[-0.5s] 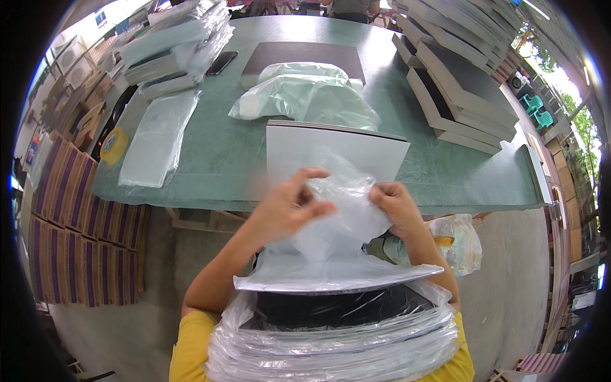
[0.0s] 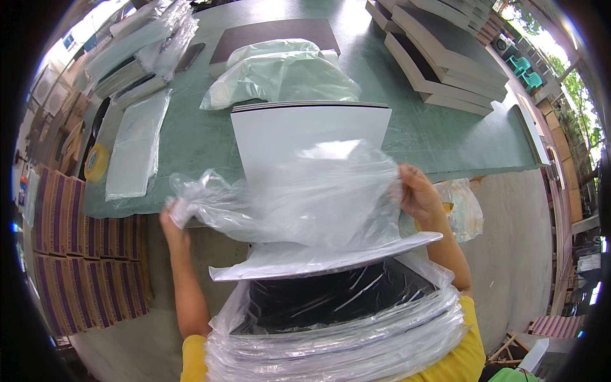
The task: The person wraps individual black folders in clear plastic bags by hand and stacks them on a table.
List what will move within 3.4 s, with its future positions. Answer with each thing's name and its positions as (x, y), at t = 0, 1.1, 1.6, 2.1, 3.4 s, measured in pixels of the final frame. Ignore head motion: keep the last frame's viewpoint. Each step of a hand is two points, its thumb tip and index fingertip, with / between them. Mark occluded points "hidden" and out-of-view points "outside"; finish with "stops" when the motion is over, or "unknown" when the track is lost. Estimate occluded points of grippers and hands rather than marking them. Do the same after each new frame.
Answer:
clear plastic bag: (296, 199) (278, 194) (299, 197) (296, 200) (258, 173)
left hand: (173, 203)/(179, 196) (320, 228)/(318, 180) (290, 193)/(297, 192) (224, 184)/(216, 188) (306, 207)/(299, 192)
right hand: (404, 170)/(394, 173) (322, 201)/(324, 193) (368, 184)/(364, 181) (375, 180)/(369, 184) (333, 188)/(336, 180)

